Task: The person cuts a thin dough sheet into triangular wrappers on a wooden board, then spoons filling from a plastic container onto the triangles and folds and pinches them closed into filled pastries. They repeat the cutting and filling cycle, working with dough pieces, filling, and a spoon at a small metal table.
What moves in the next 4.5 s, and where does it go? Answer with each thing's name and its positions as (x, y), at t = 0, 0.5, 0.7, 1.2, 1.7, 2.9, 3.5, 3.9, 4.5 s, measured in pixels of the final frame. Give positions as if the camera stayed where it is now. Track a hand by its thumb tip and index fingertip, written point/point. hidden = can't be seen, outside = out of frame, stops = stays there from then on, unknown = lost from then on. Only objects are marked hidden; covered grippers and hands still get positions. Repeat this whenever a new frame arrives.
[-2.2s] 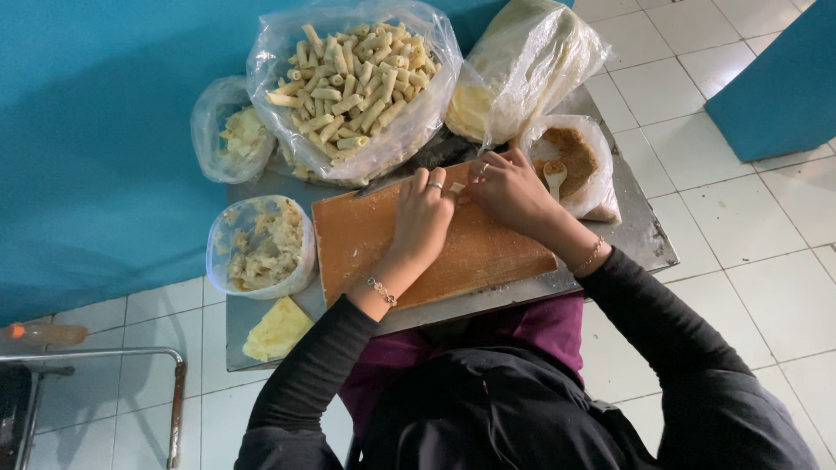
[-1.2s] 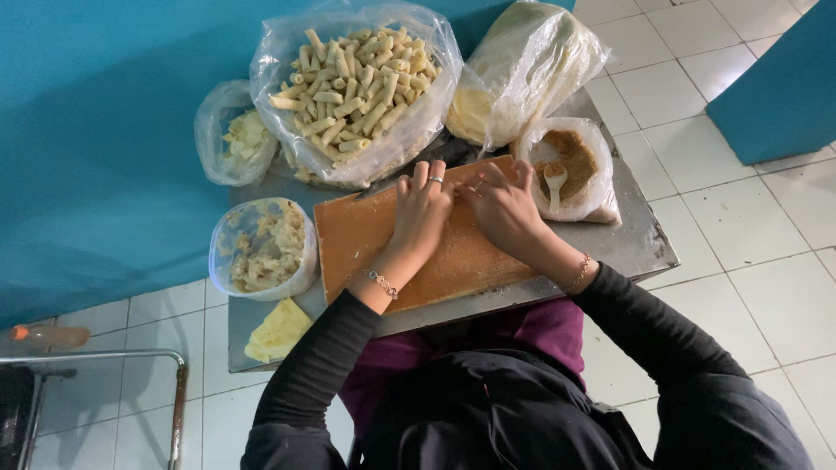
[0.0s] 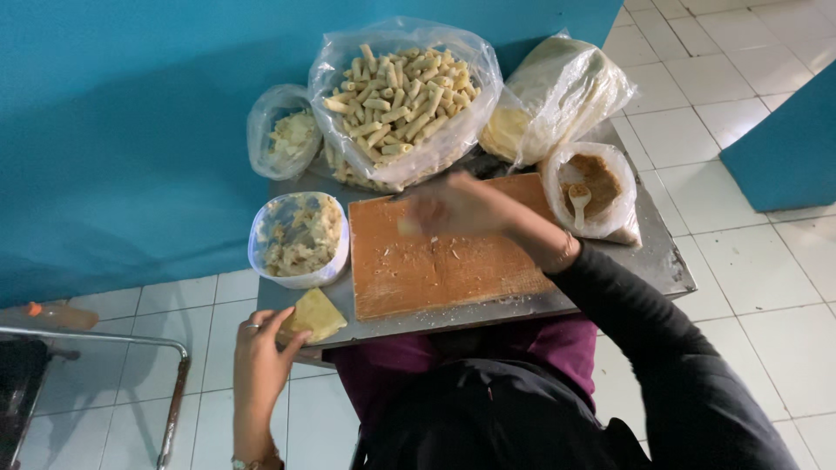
thin triangular dough wrapper: hidden hidden hidden hidden hidden (483, 271) (593, 222) (519, 255) (528, 256)
thin triangular dough wrapper: hidden (294, 320) (301, 316) (427, 267) (441, 270) (443, 301) (420, 301) (426, 299) (459, 286)
left hand: (306, 332)/(289, 307) (308, 317)/(300, 315) (300, 316)/(289, 317) (413, 284)/(422, 274) (443, 289)/(446, 269) (428, 297)/(435, 275) (408, 294)/(407, 272) (423, 291)/(418, 268) (462, 313)/(445, 276)
right hand: (417, 220)/(414, 210) (435, 180)/(437, 120) (432, 238)/(424, 200) (424, 308)/(431, 275) (454, 295)/(457, 279) (514, 259)/(493, 255) (578, 232)/(577, 221) (508, 284)/(510, 257) (469, 304)/(469, 283)

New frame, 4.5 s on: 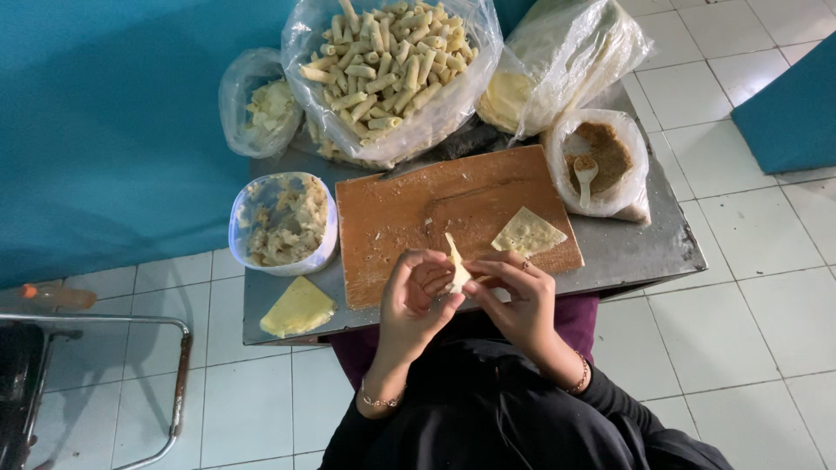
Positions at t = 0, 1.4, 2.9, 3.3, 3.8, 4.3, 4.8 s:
thin triangular dough wrapper: hidden hidden hidden hidden hidden (487, 237) (515, 163)
thin triangular dough wrapper: (456, 268) (464, 266) (378, 256) (416, 263) (439, 271) (417, 256) (402, 251)
left hand: (460, 296)/(441, 258) (460, 293)/(459, 287) (352, 263)/(350, 261) (406, 270)/(404, 264) (431, 273)/(432, 267) (382, 262)/(392, 256) (372, 259)/(377, 247)
right hand: (467, 285)/(467, 263) (477, 279)/(477, 274) (450, 261)/(453, 255) (436, 283)/(437, 259) (449, 274)/(451, 266) (525, 222)/(514, 223) (515, 181)/(512, 172)

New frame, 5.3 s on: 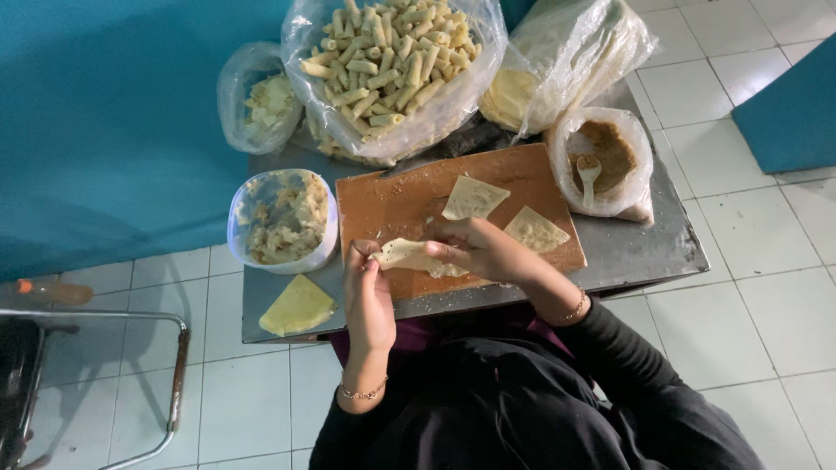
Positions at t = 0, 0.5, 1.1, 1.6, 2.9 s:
stack of yellow triangular wrappers: (297, 308) (297, 308) (304, 304) (313, 318) (335, 306)
thin triangular dough wrapper: (404, 255) (379, 280) (394, 264) stops
left hand: (372, 262)/(375, 251) (292, 304)/(283, 290) (290, 310)/(278, 308) (320, 302)/(302, 292) (335, 303)/(314, 273)
right hand: (425, 250)/(422, 243) (389, 265)/(388, 255) (399, 252)/(388, 227) (356, 330)/(350, 302) (500, 173)/(498, 170)

